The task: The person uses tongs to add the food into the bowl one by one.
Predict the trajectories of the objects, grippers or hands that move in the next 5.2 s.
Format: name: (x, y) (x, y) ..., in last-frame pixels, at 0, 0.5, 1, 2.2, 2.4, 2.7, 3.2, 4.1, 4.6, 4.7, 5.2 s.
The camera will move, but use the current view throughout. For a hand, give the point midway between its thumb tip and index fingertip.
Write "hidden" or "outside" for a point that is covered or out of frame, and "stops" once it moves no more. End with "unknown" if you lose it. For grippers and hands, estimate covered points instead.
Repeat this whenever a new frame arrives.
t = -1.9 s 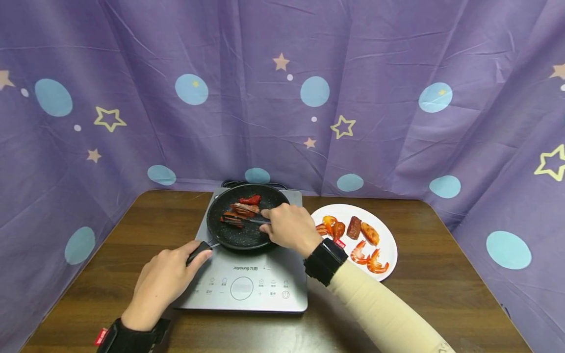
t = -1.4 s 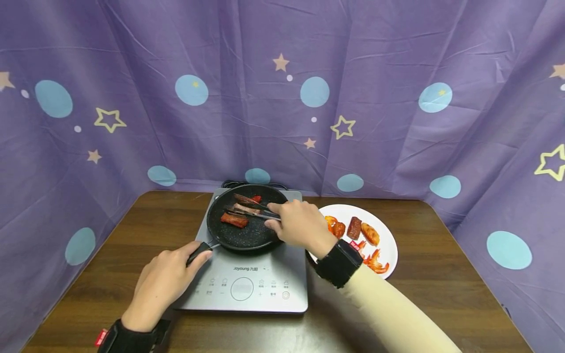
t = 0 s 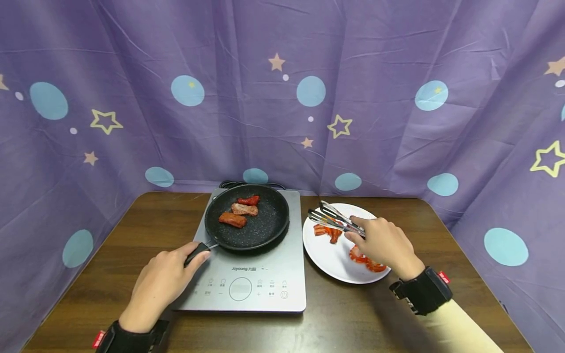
metal tongs: (336, 219) (335, 229) (334, 231) (333, 237) stops
right hand: (341, 227) (340, 237) (338, 240) (339, 246) stops

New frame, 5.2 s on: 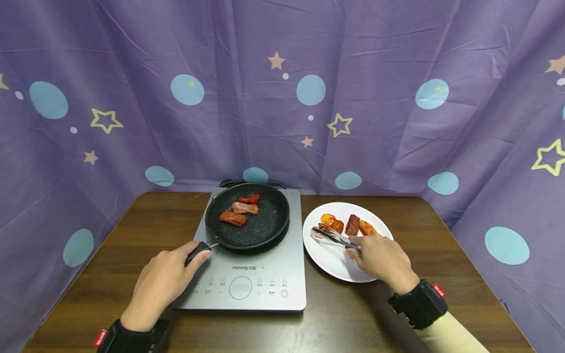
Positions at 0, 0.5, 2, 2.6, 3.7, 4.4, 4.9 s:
metal tongs: (336, 237) (341, 228) (281, 204) (280, 204) (307, 195) (342, 211) (351, 225)
striped pork belly piece: (320, 231) (321, 219) (265, 203) stops
right hand: (341, 246) (344, 238) (285, 213) (285, 212) (313, 204) (348, 220) (359, 238)

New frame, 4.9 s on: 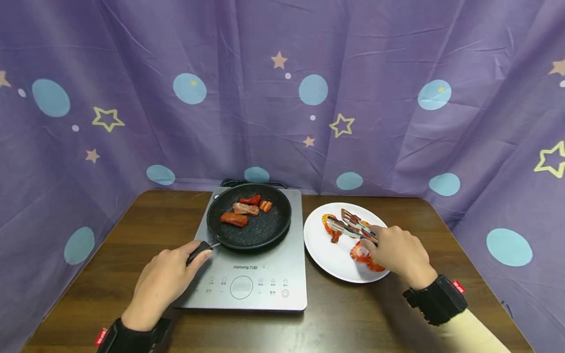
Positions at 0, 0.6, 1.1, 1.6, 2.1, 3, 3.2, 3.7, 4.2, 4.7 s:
metal tongs: (353, 226) (357, 233) (356, 235) (355, 234) (356, 232) (357, 230) (358, 228) (362, 228) (364, 223) (344, 210)
chicken drumstick: (336, 232) (336, 232) (338, 230) (338, 230) (340, 228) (339, 226) (340, 223) (343, 223) (344, 216) (322, 202)
right hand: (360, 238) (363, 245) (364, 249) (362, 248) (363, 244) (363, 242) (364, 239) (368, 239) (369, 233) (349, 224)

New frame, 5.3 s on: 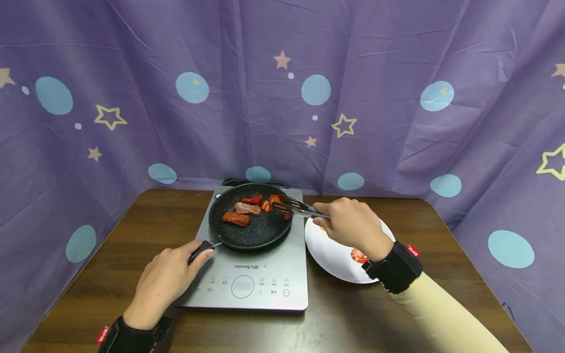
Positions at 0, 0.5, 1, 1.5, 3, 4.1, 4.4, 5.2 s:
metal tongs: (302, 207) (283, 215) (279, 216) (281, 214) (276, 207) (314, 190) (341, 202) (352, 224)
chicken drumstick: (279, 204) (264, 215) (260, 219) stops
right hand: (307, 216) (290, 222) (285, 221) (290, 219) (283, 204) (319, 193) (346, 206) (360, 228)

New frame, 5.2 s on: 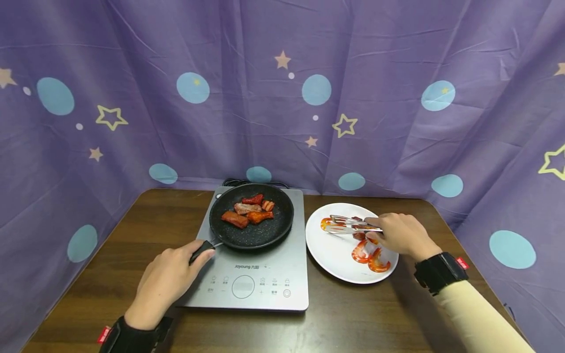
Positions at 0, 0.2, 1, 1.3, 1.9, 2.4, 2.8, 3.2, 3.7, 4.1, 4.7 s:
metal tongs: (353, 225) (352, 227) (352, 227) (352, 228) (345, 216) (321, 206) (291, 212) (269, 220) (259, 227) (255, 229) (252, 230)
yellow-orange shrimp: (330, 226) (330, 226) (330, 224) (330, 225) (320, 210) (292, 201) (262, 208) (239, 218) (228, 227) (226, 229) (225, 230)
right hand: (360, 229) (360, 231) (360, 232) (361, 233) (354, 221) (330, 212) (303, 216) (281, 222) (268, 229) (262, 231) (257, 232)

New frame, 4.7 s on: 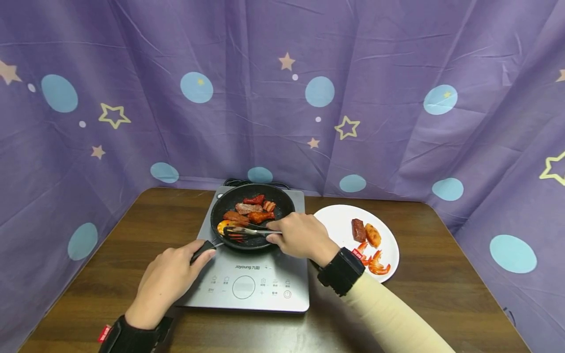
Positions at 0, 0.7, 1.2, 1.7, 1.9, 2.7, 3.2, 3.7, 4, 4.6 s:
metal tongs: (253, 230) (257, 227) (275, 216) (314, 211) (333, 211) (374, 222) (376, 230) (370, 233) stops
right hand: (258, 233) (263, 229) (283, 220) (320, 220) (337, 221) (379, 231) (382, 240) (375, 242) stops

